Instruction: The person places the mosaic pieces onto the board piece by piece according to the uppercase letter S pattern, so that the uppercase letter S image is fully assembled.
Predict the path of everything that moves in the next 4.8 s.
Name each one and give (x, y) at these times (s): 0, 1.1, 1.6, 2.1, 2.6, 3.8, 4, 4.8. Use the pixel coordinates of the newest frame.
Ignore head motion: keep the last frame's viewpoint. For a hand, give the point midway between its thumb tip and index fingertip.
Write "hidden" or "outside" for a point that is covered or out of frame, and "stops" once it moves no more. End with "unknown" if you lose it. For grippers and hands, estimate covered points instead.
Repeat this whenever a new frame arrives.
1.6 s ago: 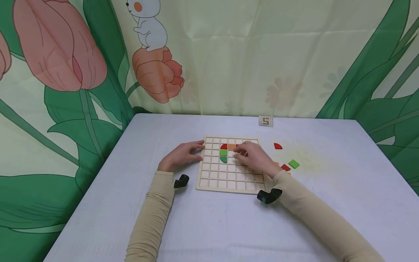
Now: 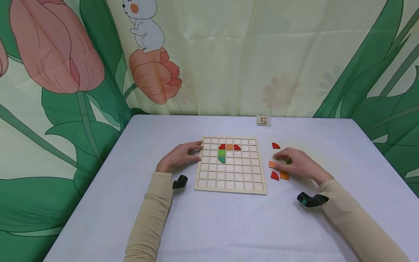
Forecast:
orange square tile: (273, 164) (267, 156) (245, 153) (233, 155) (229, 159) stops
right hand: (277, 163) (268, 157) (246, 152) (234, 156) (231, 161) (233, 159) (244, 154) (284, 149)

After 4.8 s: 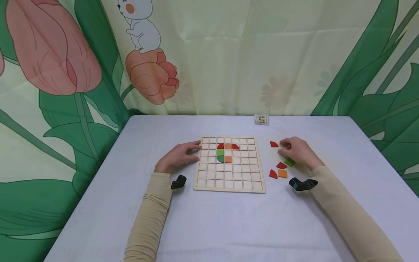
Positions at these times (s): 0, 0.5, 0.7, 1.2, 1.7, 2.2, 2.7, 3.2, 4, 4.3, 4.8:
red quarter-circle tile: (274, 145) (272, 146) (272, 146) (265, 147) (246, 155) (237, 159) stops
right hand: (282, 148) (274, 147) (273, 148) (266, 149) (245, 158) (238, 160) (237, 161) (246, 158) (295, 164) (289, 162) (288, 162)

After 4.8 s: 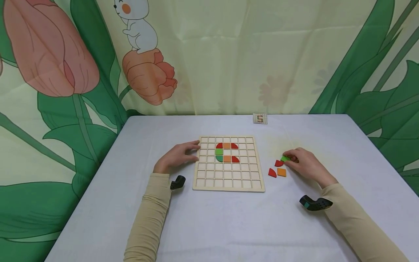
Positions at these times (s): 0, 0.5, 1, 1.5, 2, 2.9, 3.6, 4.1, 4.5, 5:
green square tile: (285, 159) (267, 157) (242, 166) (237, 167) stops
red quarter-circle tile: (280, 164) (280, 164) (280, 164) (280, 164) (280, 164) (280, 164) (280, 162) (272, 162) (271, 162) (262, 161)
right hand: (287, 160) (269, 158) (244, 167) (239, 168) (238, 168) (278, 163) (279, 164) (275, 162) (272, 163) (262, 164)

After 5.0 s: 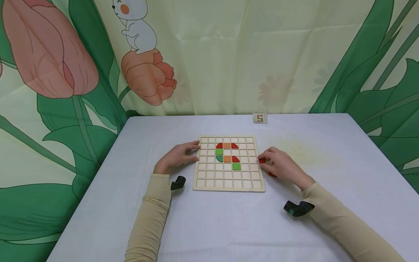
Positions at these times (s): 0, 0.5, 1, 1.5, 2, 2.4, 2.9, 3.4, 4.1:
red quarter-circle tile: (262, 161) (240, 172) (236, 175) stops
right hand: (262, 163) (239, 176) (237, 176) (237, 177) (240, 174) (267, 166) (290, 170) (282, 174) (279, 174)

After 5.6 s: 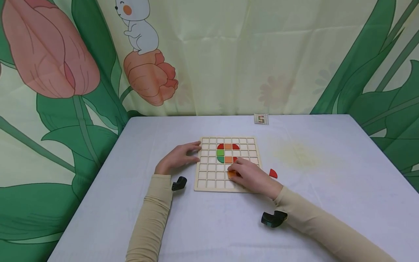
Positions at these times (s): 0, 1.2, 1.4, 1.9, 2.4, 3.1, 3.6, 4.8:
red quarter-circle tile: (273, 174) (273, 174) (273, 174) (273, 174) (270, 169) (273, 166) (273, 163) (222, 173)
right hand: (231, 176) (234, 174) (244, 169) (276, 170) (272, 171) (273, 166) (274, 167) (222, 176)

